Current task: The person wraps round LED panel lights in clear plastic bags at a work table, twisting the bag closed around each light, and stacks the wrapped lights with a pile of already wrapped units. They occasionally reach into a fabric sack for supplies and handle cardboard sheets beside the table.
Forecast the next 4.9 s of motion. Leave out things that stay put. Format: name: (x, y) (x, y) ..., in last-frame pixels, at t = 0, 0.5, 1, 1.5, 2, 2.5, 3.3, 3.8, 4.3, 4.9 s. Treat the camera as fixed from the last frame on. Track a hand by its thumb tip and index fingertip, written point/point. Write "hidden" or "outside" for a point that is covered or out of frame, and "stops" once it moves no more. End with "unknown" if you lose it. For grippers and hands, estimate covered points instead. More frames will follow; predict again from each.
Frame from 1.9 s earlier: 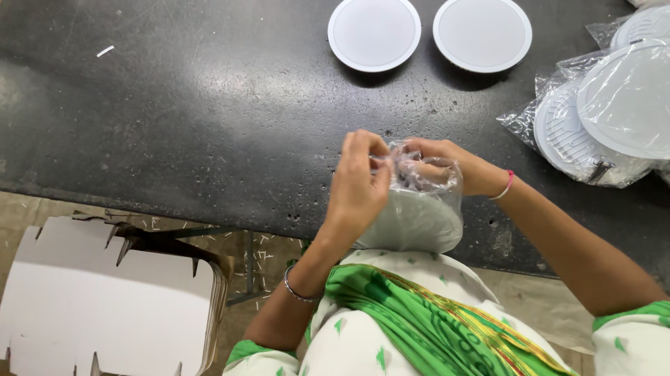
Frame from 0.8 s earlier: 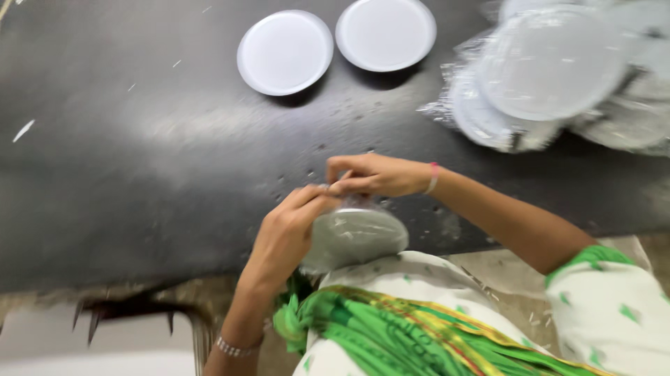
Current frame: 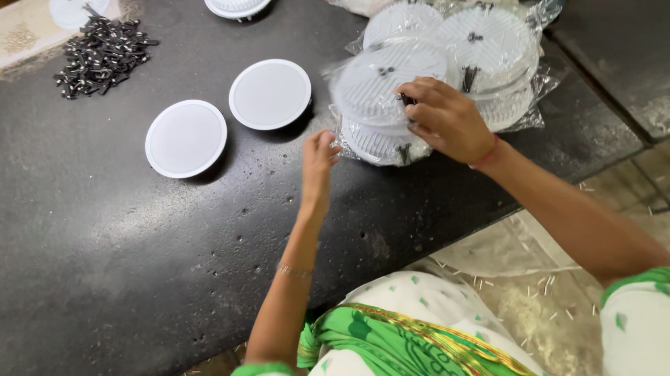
round LED panel light in clear bag: (389, 79) (396, 78) (383, 90) (352, 23) (326, 50) (330, 58) (307, 57) stops
round LED panel light in clear bag: (387, 123) (387, 123) (397, 126) (346, 52) (323, 78) (320, 96) hidden hidden hidden hidden
round white LED panel light: (270, 94) (270, 94) (270, 94) (270, 94) (266, 142) (186, 244) (144, 245) stops
white fabric sack: (502, 249) (502, 249) (502, 249) (502, 249) (502, 249) (502, 249) (502, 249) (541, 252) (544, 302) (646, 345)
left hand: (325, 135)/(327, 132) (373, 94)/(363, 104) (366, 103)/(343, 104) (259, 124)/(255, 138) (257, 181)/(261, 187) (168, 280)/(172, 281) (252, 221)/(226, 208) (507, 254)/(507, 231) (504, 272)/(528, 252) (555, 255)/(580, 220)
right hand: (408, 125)/(413, 114) (435, 72)/(457, 39) (420, 85)/(435, 54) (390, 22)/(382, 27) (343, 38)/(356, 38) (350, 59)/(370, 46) (583, 223)/(617, 221) (506, 307)/(519, 297) (542, 332)/(538, 330) (526, 268)/(515, 252)

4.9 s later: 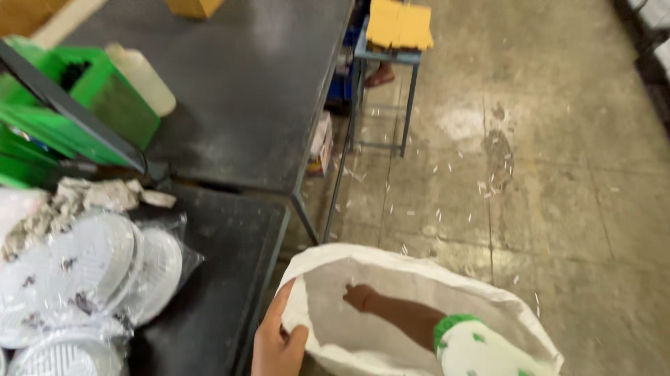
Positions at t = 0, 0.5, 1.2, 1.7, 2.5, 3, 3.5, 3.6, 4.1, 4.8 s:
clear plastic bag: hidden (322, 283) (282, 307) outside outside outside outside outside outside outside
white fabric sack: (408, 308) (333, 281) (322, 294) (322, 294) (322, 294) (322, 294) (322, 294) (322, 294) (322, 294) hidden
left hand: (299, 327)/(296, 279) (308, 308)/(283, 277) (283, 337)/(241, 308) outside unknown
right hand: (348, 300)/(335, 294) (338, 272)/(332, 264) (301, 295)/(296, 286) (216, 366)/(199, 353) outside outside outside outside outside outside

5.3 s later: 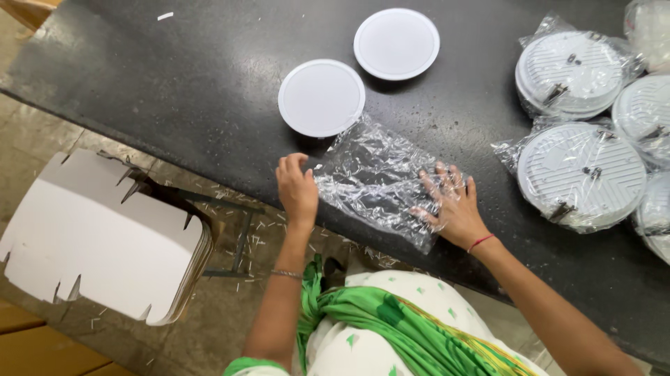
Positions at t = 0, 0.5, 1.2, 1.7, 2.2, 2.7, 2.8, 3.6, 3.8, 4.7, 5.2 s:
round white LED panel light: (321, 98) (321, 98) (319, 61) (478, 146) (440, 198) (432, 197) (428, 197) (376, 154) (377, 154) (412, 211) (423, 219)
clear plastic bag: (382, 183) (393, 188) (367, 180) (329, 147) (345, 154) (373, 159) (369, 161) (382, 163) (382, 161) (418, 200) (429, 206)
left hand: (311, 169)/(304, 158) (400, 171)/(383, 136) (376, 160)/(359, 125) (383, 193)/(374, 141) (397, 172)/(394, 152) (442, 208)/(444, 185) (442, 206)/(444, 183) (357, 233)/(381, 171) (390, 202)/(409, 186) (412, 163)/(411, 160) (438, 166)/(432, 152)
right hand: (414, 212)/(424, 172) (460, 225)/(454, 206) (340, 89)/(333, 74) (548, 162)/(537, 164) (478, 233)/(472, 216) (453, 235)/(448, 214) (452, 232)/(446, 211) (408, 194)/(408, 183) (406, 193)/(402, 182) (443, 189)/(432, 176) (436, 177)/(425, 166)

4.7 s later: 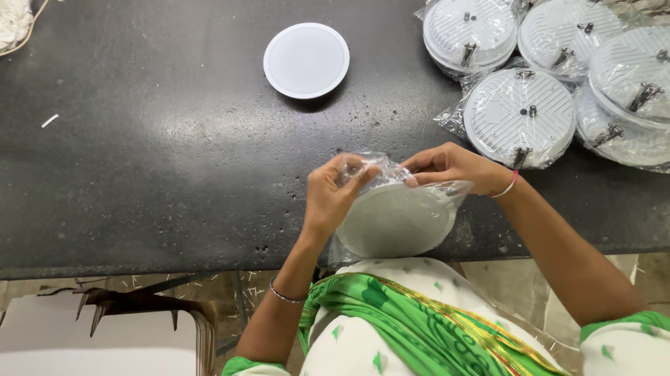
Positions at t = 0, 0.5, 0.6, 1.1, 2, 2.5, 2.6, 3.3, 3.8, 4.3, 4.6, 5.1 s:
round white LED panel light: (396, 217) (409, 223) (411, 224) (400, 227) (459, 106) (515, 48) stops
clear plastic bag: (396, 204) (409, 208) (411, 210) (399, 215) (454, 105) (518, 49) stops
white fabric sack: (544, 292) (544, 292) (544, 292) (544, 292) (544, 292) (544, 292) (544, 292) (572, 292) (602, 337) outside (662, 331) (584, 285)
left hand: (374, 171)/(371, 167) (402, 168)/(389, 155) (425, 203)/(398, 161) (396, 190)/(391, 172) (301, 174)/(298, 158) (339, 206)/(344, 198) (362, 210)/(367, 203) (553, 283)/(556, 262) (544, 300)/(584, 286) (645, 340)/outside (628, 306)/(639, 265) (641, 305)/(653, 219)
right hand: (412, 181)/(396, 172) (401, 173)/(386, 166) (402, 180)/(386, 168) (398, 173)/(387, 169) (515, 107)/(523, 106) (543, 96)/(551, 88) (583, 141)/(588, 131) (511, 349)/(520, 339) (567, 354)/(561, 351) (514, 348)/(520, 341) (566, 311)/(573, 304) outside

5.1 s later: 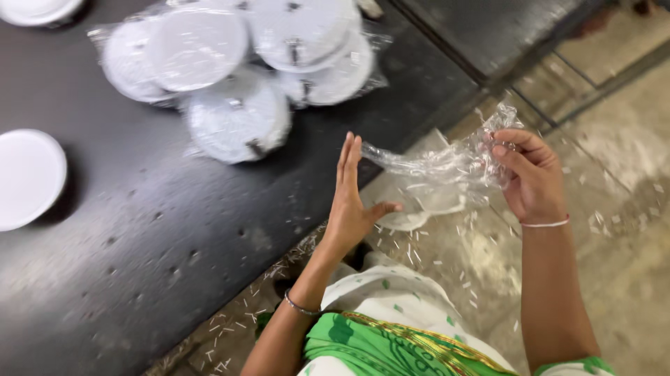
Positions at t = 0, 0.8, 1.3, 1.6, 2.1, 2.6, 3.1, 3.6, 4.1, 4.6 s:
clear plastic bag: (450, 165) (66, 252) outside (4, 297) (58, 278) (113, 249) (135, 261) (113, 285) (119, 291) (88, 301)
left hand: (400, 207)/(357, 142) outside/(5, 307) outside (81, 268)/(56, 264) (51, 291)/(41, 287) (168, 254)/(148, 237) (66, 320)/(69, 319) (44, 367)/(28, 373) (86, 267)/(55, 266) (169, 267)/(112, 259)
right hand: (498, 150)/(499, 137) (135, 212)/(130, 196) (100, 213)/(99, 204) (85, 260)/(84, 254) (131, 227)/(130, 215) (112, 260)/(61, 237) (137, 261)/(107, 235) (175, 296)/(128, 256) (180, 281)/(152, 254) (95, 145)/(63, 142)

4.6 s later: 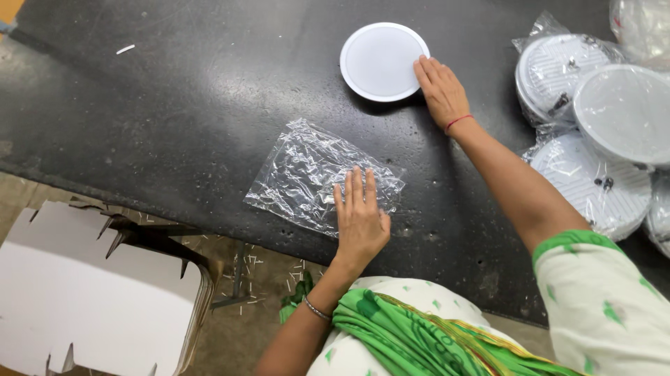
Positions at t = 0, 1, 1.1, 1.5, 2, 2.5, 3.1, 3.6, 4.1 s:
round white LED panel light: (384, 62) (425, 196) (421, 193) (387, 184) (368, 180) (373, 156) (363, 127) (378, 136) (406, 237)
clear plastic bag: (322, 178) (337, 156) (334, 148) (329, 139) (329, 130) (353, 126) (361, 138) (369, 140) (408, 221)
left hand: (381, 213)/(367, 171) (401, 180)/(410, 154) (402, 181)/(410, 156) (403, 172)/(406, 150) (397, 176)/(400, 156) (403, 182)/(412, 153) (329, 190)/(347, 134) (364, 135)/(369, 133) (387, 190)/(375, 185)
right hand: (427, 81)/(416, 60) (474, 189)/(463, 191) (472, 192)/(460, 192) (437, 190)/(422, 186) (418, 186)/(410, 192) (415, 171)/(405, 172) (393, 151)/(389, 145) (501, 125)/(487, 121) (431, 199)/(413, 189)

